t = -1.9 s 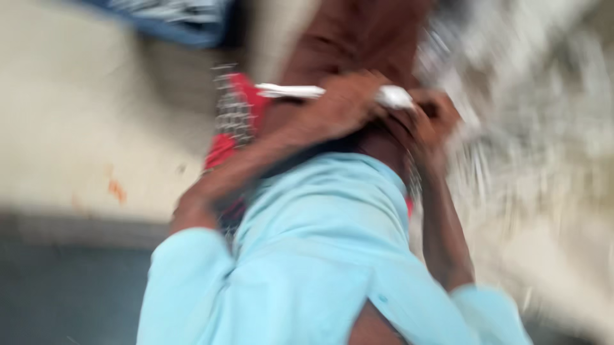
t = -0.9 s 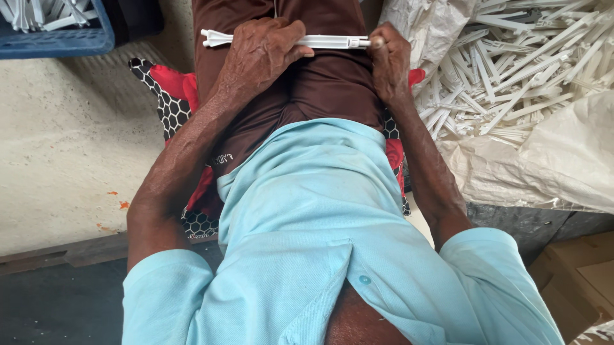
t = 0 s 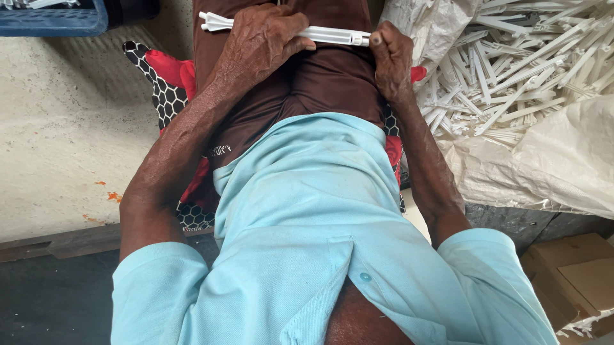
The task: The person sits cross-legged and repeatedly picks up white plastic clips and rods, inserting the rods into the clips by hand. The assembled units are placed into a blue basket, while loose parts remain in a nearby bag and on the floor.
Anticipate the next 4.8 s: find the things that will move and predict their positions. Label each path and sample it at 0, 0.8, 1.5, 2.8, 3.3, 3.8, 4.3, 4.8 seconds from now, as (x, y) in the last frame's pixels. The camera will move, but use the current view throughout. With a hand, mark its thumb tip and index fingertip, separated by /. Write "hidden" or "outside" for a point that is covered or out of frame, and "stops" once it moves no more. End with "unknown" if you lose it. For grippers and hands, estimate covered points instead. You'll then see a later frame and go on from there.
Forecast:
right hand: (375, 32)/(379, 48) (387, 35)/(377, 43) (381, 46)/(381, 54) (378, 48)/(379, 53) (379, 46)/(381, 54) (374, 43)/(380, 50) (377, 34)/(381, 59) (376, 34)/(383, 56)

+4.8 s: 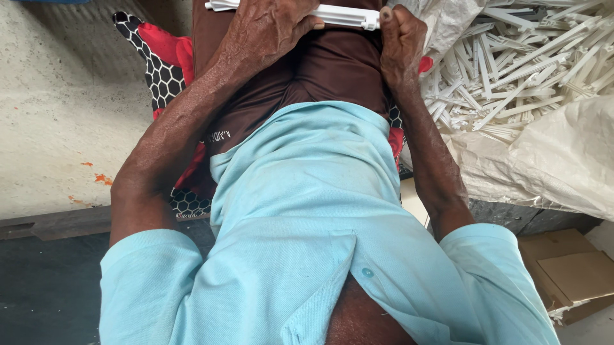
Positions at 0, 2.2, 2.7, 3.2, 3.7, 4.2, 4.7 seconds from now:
long white plastic clip: hidden hidden hidden outside outside (295, 26) (298, 8)
left hand: (318, 24)/(311, 11) outside outside outside (364, 21)/outside (294, 40)/(290, 17) (295, 22)/(283, 7)
right hand: (387, 9)/(392, 34) outside unknown

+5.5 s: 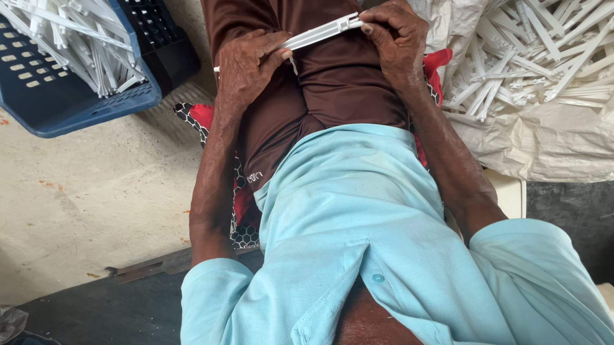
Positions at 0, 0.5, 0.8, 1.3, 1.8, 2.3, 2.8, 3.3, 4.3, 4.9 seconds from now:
right hand: (361, 24)/(365, 16) (363, 24)/(365, 18) (358, 20)/(366, 27) (367, 15)/(373, 33) (365, 21)/(369, 31) (369, 25)/(371, 33) (364, 25)/(371, 37) (364, 22)/(372, 41) (367, 12)/(372, 33) (370, 22)/(372, 35)

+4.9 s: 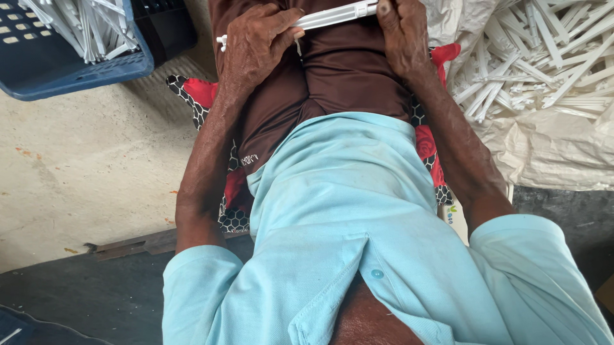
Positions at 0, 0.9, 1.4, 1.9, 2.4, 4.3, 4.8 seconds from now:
long white plastic clip: (297, 24) (296, 23) (296, 23) (296, 22) (297, 24) (308, 25) (286, 3)
right hand: (387, 2)/(386, 18) (385, 3)/(387, 11) outside/(388, 17) outside/(389, 12) (384, 1)/(390, 11) outside/(402, 16) outside

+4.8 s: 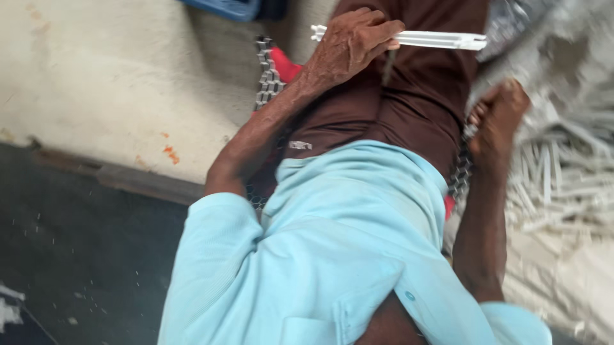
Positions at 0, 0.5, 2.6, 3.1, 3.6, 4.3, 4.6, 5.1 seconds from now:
bunch of white plastic clips: hidden hidden hidden (545, 139) (510, 115) (419, 53) (399, 66) (373, 90)
long white plastic clip: hidden hidden hidden hidden hidden (484, 107) (494, 112) (523, 119)
right hand: (509, 78)/(495, 100) (533, 104)/(522, 115) unknown

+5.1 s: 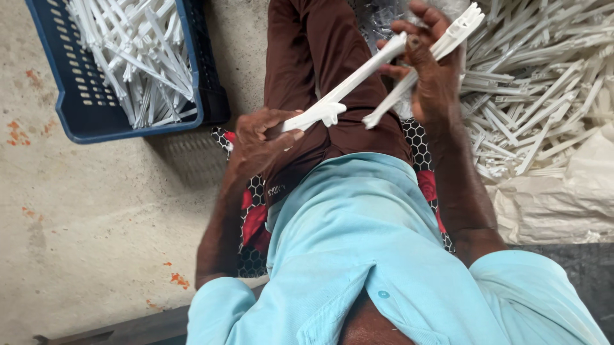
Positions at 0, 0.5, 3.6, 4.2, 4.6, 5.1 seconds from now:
bunch of white plastic clips: (312, 113) (253, 107) (264, 88) (268, 89) (307, 88) (296, 94)
long white plastic clip: (422, 67) (338, 98) hidden hidden hidden hidden
handful of short white plastic rods: hidden hidden (367, 26) (381, 38) (405, 63) (387, 78)
left hand: (299, 135)/(298, 116) (266, 99)/(263, 92) (277, 86)/(275, 92) (278, 102)/(272, 92) (313, 100)/(306, 93) (308, 103)/(300, 102)
right hand: (410, 39)/(407, 15) (361, 115)/(358, 108) (358, 7)/(357, 5) (379, 25)/(374, 22) (413, 48)/(408, 50) (388, 69)/(387, 68)

